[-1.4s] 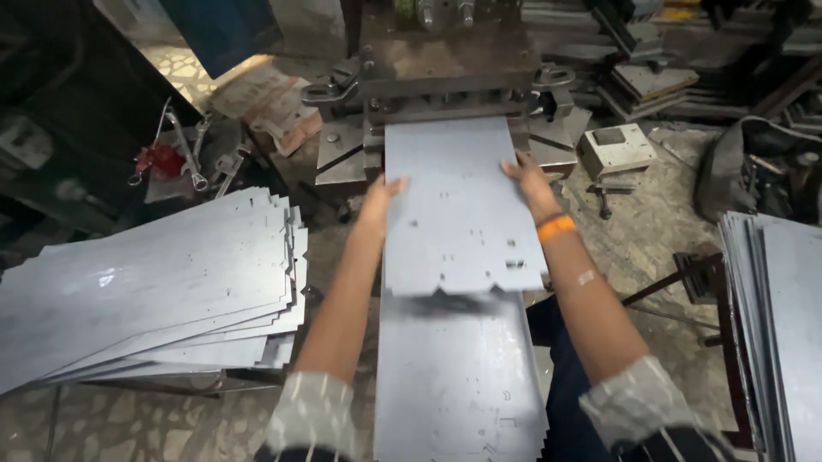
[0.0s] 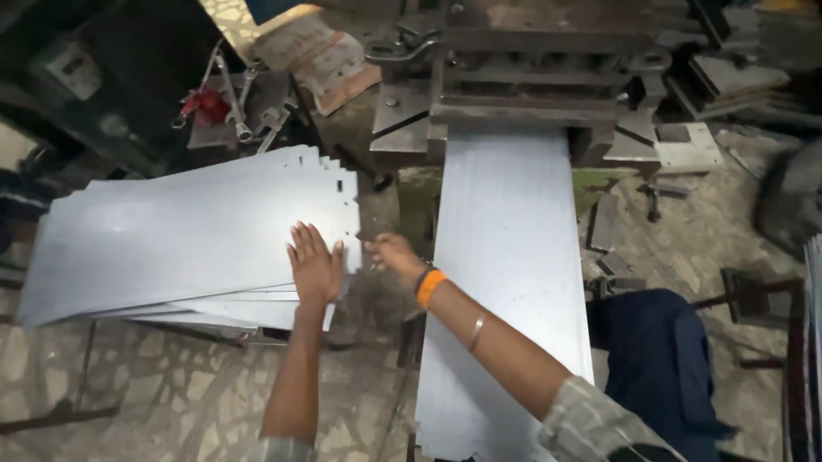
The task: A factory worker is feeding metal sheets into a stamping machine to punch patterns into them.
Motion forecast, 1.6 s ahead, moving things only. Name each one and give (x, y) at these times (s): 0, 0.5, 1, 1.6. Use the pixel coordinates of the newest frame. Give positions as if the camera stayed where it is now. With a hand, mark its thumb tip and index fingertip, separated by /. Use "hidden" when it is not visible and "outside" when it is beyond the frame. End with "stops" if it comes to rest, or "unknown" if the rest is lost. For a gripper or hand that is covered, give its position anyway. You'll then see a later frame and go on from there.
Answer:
punched grey metal sheet: (195, 237) (289, 268) (477, 311) (572, 271)
left hand: (340, 240)/(311, 227) (250, 303)/(263, 292) (405, 326)/(391, 288) (507, 256)/(500, 230)
right hand: (369, 244)/(378, 242) (410, 308)/(407, 301) (592, 312)/(562, 303) (641, 268)/(661, 299)

